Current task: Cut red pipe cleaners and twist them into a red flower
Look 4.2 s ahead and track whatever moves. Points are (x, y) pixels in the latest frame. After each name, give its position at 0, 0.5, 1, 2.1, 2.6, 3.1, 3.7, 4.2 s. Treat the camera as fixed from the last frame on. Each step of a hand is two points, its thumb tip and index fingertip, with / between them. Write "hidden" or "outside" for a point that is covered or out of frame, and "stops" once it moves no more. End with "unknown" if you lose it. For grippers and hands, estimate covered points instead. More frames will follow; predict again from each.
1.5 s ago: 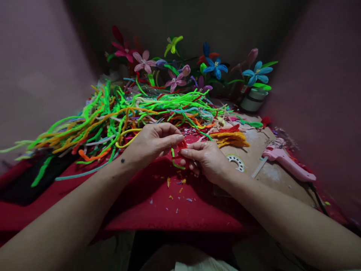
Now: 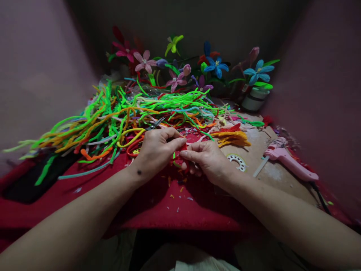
red pipe cleaner petal: (186, 146) (191, 138) (187, 137) (183, 141) (188, 144) (194, 135) (201, 130) (201, 131)
left hand: (187, 139)/(185, 144) (187, 148)/(181, 156) (184, 146)/(178, 152) (189, 145)/(188, 148) (189, 138)/(187, 142) (188, 144)/(183, 150) (196, 145)/(194, 150) (201, 150)/(194, 157)
right hand: (179, 151)/(186, 162) (188, 140)/(191, 152) (186, 143)/(187, 150) (180, 154)/(186, 163) (181, 152)/(189, 161) (189, 138)/(196, 147) (192, 134)/(198, 137) (192, 134)/(198, 137)

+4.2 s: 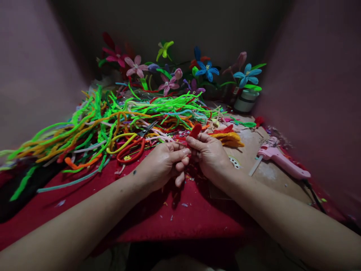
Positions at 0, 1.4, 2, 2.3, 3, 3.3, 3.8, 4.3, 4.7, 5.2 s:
red pipe cleaner petal: (193, 134) (193, 136) (189, 141) (192, 138) (200, 132) (187, 137) (185, 141) (182, 141) (181, 139) (181, 143)
left hand: (194, 153)/(187, 161) (180, 138)/(177, 144) (192, 154)/(184, 160) (191, 155)/(184, 163) (192, 154)/(180, 165) (184, 143)/(180, 148) (183, 145)/(177, 150) (181, 141)/(177, 143) (183, 145)/(180, 144) (184, 145)/(186, 147)
right hand: (184, 138)/(190, 140) (184, 140)/(190, 142) (182, 143)/(187, 146) (185, 141)/(192, 145) (189, 133)/(197, 140) (181, 141)/(191, 146) (178, 149)/(187, 154) (179, 150)/(183, 151) (178, 151)/(185, 155) (178, 153)/(188, 159)

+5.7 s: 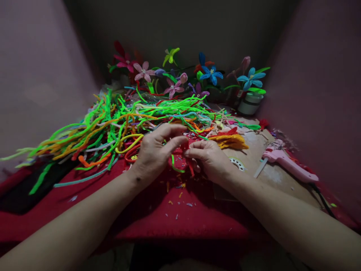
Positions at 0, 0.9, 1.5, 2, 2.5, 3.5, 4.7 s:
red pipe cleaner petal: (187, 148) (194, 135) (192, 140) (193, 140) (194, 141) (195, 140) (193, 147)
left hand: (186, 139)/(187, 137) (195, 153)/(192, 152) (191, 145)/(183, 154) (189, 145)/(183, 148) (191, 142)/(185, 143) (192, 147)/(187, 145) (186, 154)/(180, 160)
right hand: (182, 153)/(191, 160) (190, 141)/(197, 144) (188, 144)/(190, 145) (187, 141)/(189, 144) (187, 143)/(188, 146) (188, 143)/(190, 144) (188, 151)/(185, 152)

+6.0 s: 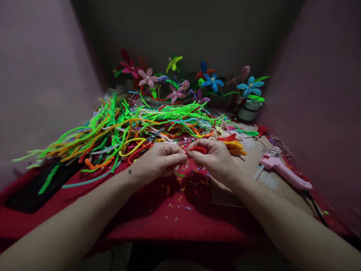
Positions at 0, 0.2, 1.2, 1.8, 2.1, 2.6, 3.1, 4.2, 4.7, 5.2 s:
red pipe cleaner petal: (196, 150) (197, 147) (203, 136) (180, 145) (180, 148) (186, 158) (189, 153) (187, 127) (224, 135) (223, 142)
left hand: (186, 158)/(180, 167) (179, 159)/(179, 164) (186, 159)/(182, 165) (188, 150)/(184, 154) (188, 155)/(185, 158) (192, 165)/(183, 171) (192, 157)/(186, 160) (188, 141)/(184, 140) (221, 136)/(220, 140) (171, 143)/(174, 146)
right hand: (187, 154)/(188, 155) (188, 156)/(194, 158) (192, 143)/(197, 148) (181, 159)/(187, 167) (181, 160)/(187, 168) (189, 149)/(187, 150) (193, 142)/(196, 145) (177, 158)/(186, 170) (169, 184)/(186, 184) (174, 180)/(191, 188)

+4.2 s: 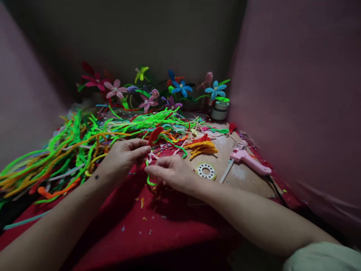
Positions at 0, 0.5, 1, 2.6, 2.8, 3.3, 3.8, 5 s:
red pipe cleaner petal: (154, 136) (196, 137) (195, 144) (195, 144) (195, 144) (195, 144) hidden hidden
long red pipe cleaner: hidden hidden hidden hidden (23, 163) (75, 171) (129, 137) (182, 146)
left hand: (158, 150)/(155, 149) (194, 139)/(194, 142) (143, 154)/(148, 156) unknown
right hand: (144, 169)/(157, 179) (138, 197)/(160, 193) (145, 193)/(164, 197) (144, 167)/(163, 185) (101, 187)/(105, 187) (60, 181)/(58, 190) (155, 121)/(152, 128) (145, 162)/(146, 161)

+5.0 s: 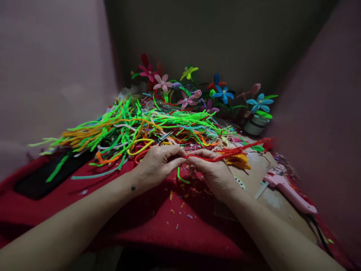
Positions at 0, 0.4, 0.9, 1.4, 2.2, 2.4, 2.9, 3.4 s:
long red pipe cleaner: (228, 153) (228, 153) (220, 152) (218, 154) (215, 155) (216, 155) (219, 153) (237, 150)
red-handled scissors: (159, 143) (159, 143) (159, 143) (159, 143) (159, 143) (158, 145) (161, 144) (178, 158)
left hand: (186, 160)/(187, 162) (188, 162)/(189, 169) (191, 164)/(187, 173) (189, 166)/(184, 175) (164, 150)/(163, 151) (151, 150)/(148, 149) (154, 151)/(153, 144) (167, 165)/(180, 153)
right hand: (190, 157)/(188, 157) (191, 158)/(189, 158) (192, 159)/(192, 163) (189, 163)/(189, 167) (191, 162)/(193, 165) (192, 161)/(195, 162) (197, 153)/(197, 156) (206, 147)/(206, 148)

